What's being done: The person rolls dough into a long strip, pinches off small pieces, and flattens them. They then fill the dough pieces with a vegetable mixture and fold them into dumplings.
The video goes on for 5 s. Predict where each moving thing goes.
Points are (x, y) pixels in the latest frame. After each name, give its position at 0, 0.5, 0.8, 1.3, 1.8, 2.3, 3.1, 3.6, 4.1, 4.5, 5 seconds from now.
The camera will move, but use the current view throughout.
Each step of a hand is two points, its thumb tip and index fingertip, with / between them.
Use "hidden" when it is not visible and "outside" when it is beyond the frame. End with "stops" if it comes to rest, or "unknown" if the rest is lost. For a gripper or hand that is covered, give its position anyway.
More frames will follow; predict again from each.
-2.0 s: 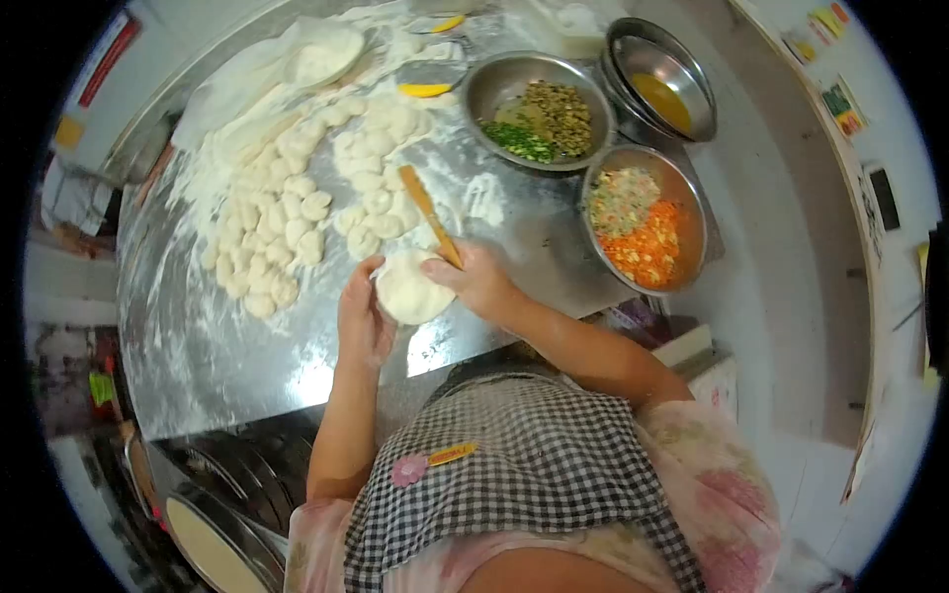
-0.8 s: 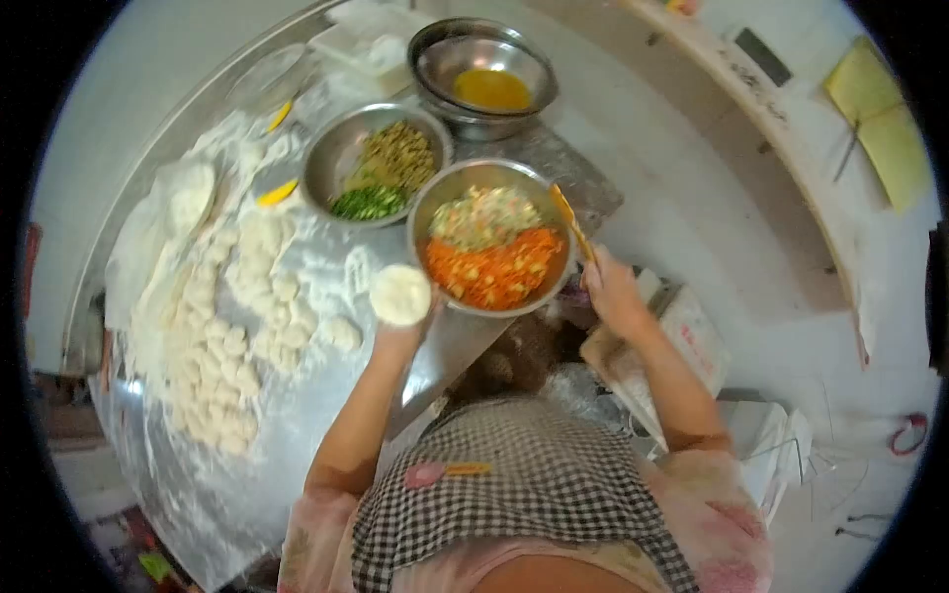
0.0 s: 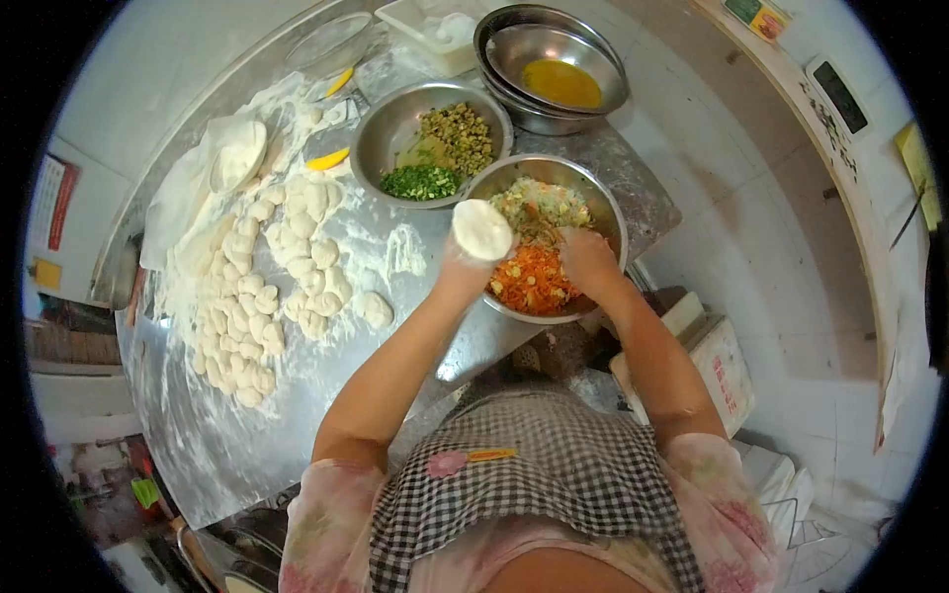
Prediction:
wooden filling spatula: (552, 231) (565, 229) (560, 238) (585, 218) (582, 221) (578, 227) (581, 183) (592, 165) (522, 150) (567, 197) (572, 209)
round dough wrapper: (482, 230) (526, 215) (529, 217) (525, 212) (531, 217) (530, 217) (507, 193) (533, 205) (550, 213) (514, 198) (500, 189)
left hand: (513, 244)/(493, 214) (531, 222)/(519, 209) (539, 225)/(521, 205) (534, 220)/(520, 195) (541, 229)/(522, 198) (538, 234)/(518, 198) (532, 206)/(511, 178) (561, 215)/(547, 174) (572, 255)/(568, 195) (539, 224)/(534, 183) (523, 206)/(513, 178)
right hand: (565, 246)/(563, 241) (578, 252)/(575, 250) (587, 260)/(580, 251) (596, 246)/(587, 233) (600, 247)/(590, 238) (595, 241)/(587, 241) (617, 226)/(603, 202) (570, 214)/(559, 199) (590, 212)/(569, 168) (627, 221)/(593, 198) (616, 228)/(596, 215)

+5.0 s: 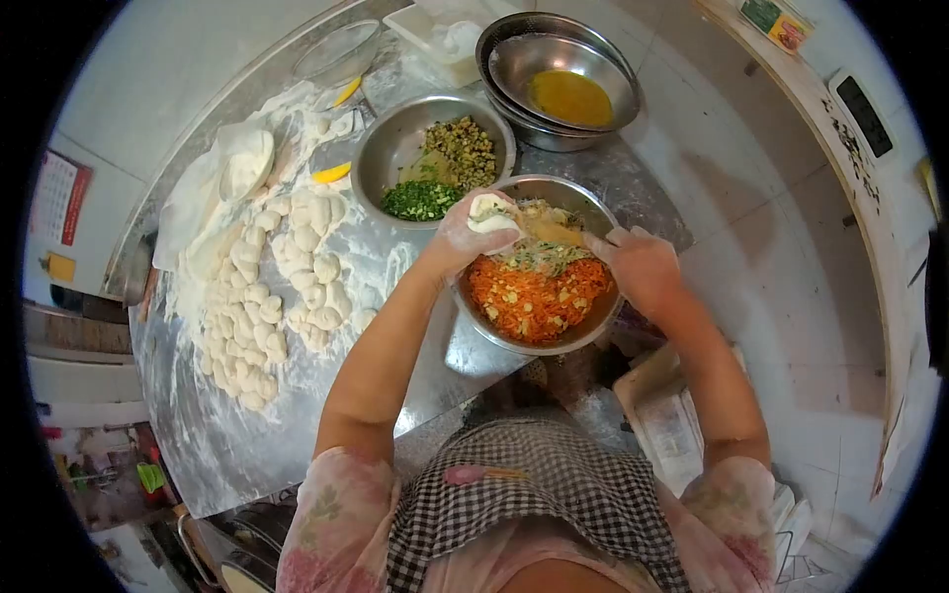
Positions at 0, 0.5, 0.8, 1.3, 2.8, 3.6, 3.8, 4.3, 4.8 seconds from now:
wooden filling spatula: (569, 237) hidden hidden hidden (577, 288) stops
round dough wrapper: (492, 216) (484, 242) (418, 275) (317, 344) (294, 411) (309, 449) (330, 475) (279, 561) outside
left hand: (516, 235)/(507, 204) (498, 255)/(496, 213) (442, 309)/(432, 241) (340, 377)/(310, 288) (294, 410)/(292, 379) (280, 419)/(318, 409) (290, 453)/(323, 432) (305, 572)/(309, 554) (315, 590)/(320, 574)
right hand: (616, 259)/(595, 243) (516, 260)/(517, 231) (455, 274)/(450, 251) (329, 340)/(323, 323) (303, 414)/(298, 396) (291, 446)/(294, 429) (307, 474)/(305, 459) (278, 563)/(275, 556) outside

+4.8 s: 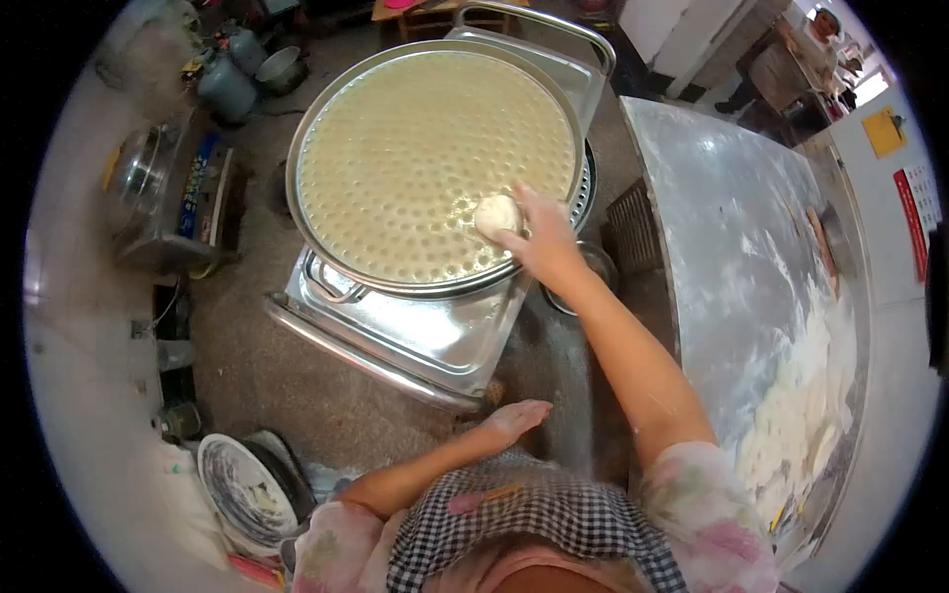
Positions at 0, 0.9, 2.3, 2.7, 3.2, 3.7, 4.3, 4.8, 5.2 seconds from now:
round dough wrapper: (497, 216) (538, 247) stops
round dough wrapper: hidden (751, 455) hidden hidden (717, 525) (714, 520) (714, 520) (711, 519) (702, 511)
left hand: (543, 414)/(549, 405) (752, 463)/(760, 453) (704, 547)/(730, 526) (717, 536)/(736, 519) (742, 524)/(744, 518) (730, 498)/(738, 494) (728, 500)/(738, 492) (721, 541)/(716, 538) (761, 480)/(775, 457)
right hand: (506, 228)/(515, 196) (646, 574)/(649, 568) (669, 590)/(668, 585) (703, 571)/(704, 565) (737, 531)/(738, 528) (747, 525)/(747, 522) (765, 485)/(768, 482) (736, 543)/(736, 539) (721, 532)/(723, 526)

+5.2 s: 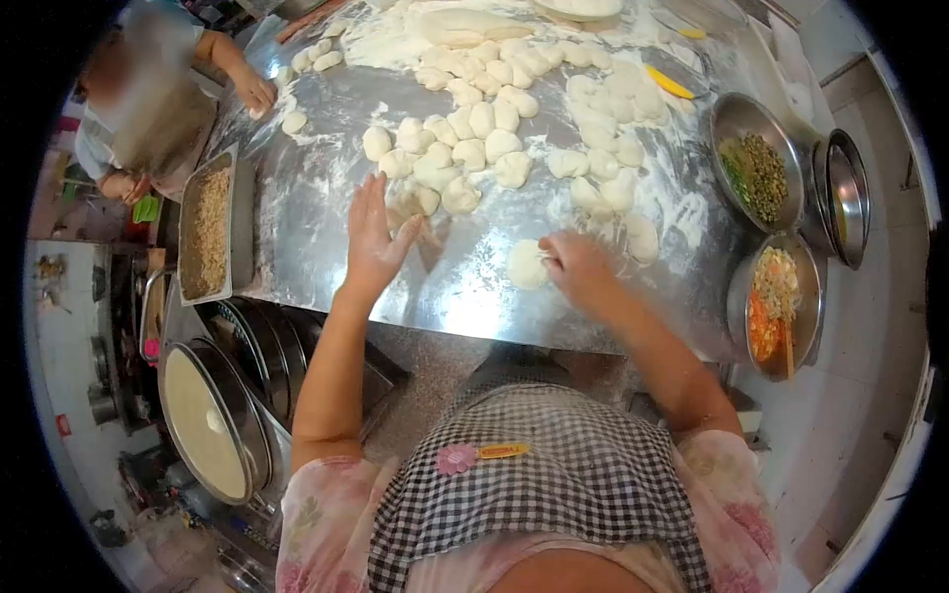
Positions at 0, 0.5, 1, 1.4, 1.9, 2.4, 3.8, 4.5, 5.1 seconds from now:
wooden filling spatula: (787, 342) (787, 342) (787, 342) (787, 342) (787, 342) (802, 321) hidden (791, 322) (780, 308)
round dough wrapper: (528, 264) (519, 269) (511, 274) (505, 277) (563, 260) (711, 260) (752, 264) stops
left hand: (414, 214)/(387, 184) (537, 280)/(545, 248) (543, 259)/(536, 221) (508, 279)/(491, 269) (588, 277)/(590, 242) (753, 292)/(757, 260) (766, 280)/(773, 256) (764, 283)/(773, 255) (775, 286)/(786, 255)
right hand: (548, 261)/(545, 249) (622, 288)/(623, 270) (671, 286)/(668, 273) (564, 293)/(565, 278) (661, 275)/(673, 274) (800, 347)/(800, 342) (782, 330)/(783, 311) (796, 343)/(794, 324) (785, 330)/(786, 305)

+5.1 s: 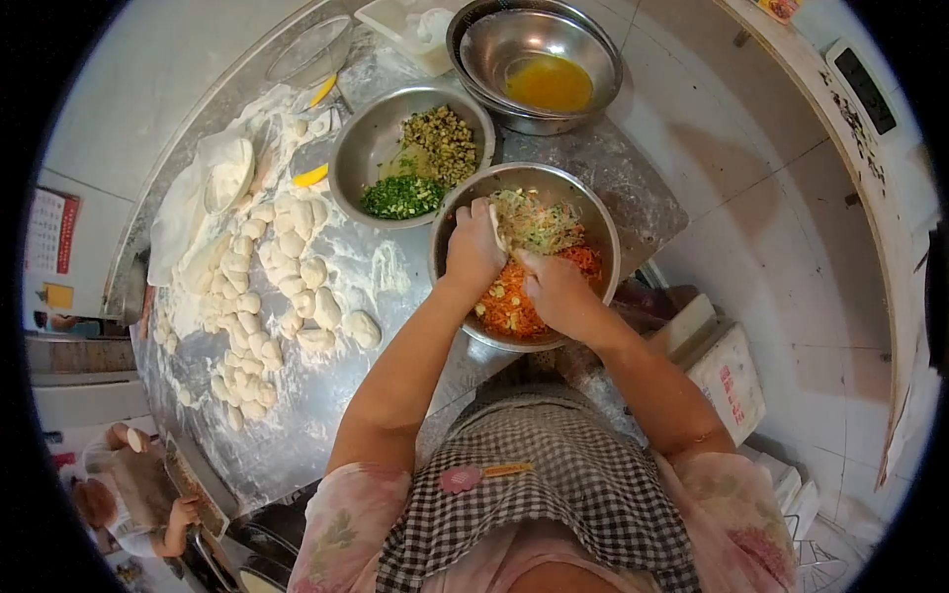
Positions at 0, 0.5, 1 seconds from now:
wooden filling spatula: (520, 258) (523, 256) (550, 194)
round dough wrapper: (497, 228) (494, 229) (480, 215)
right hand: (534, 279)/(520, 252) (539, 278)/(529, 262) (595, 248)/(577, 215)

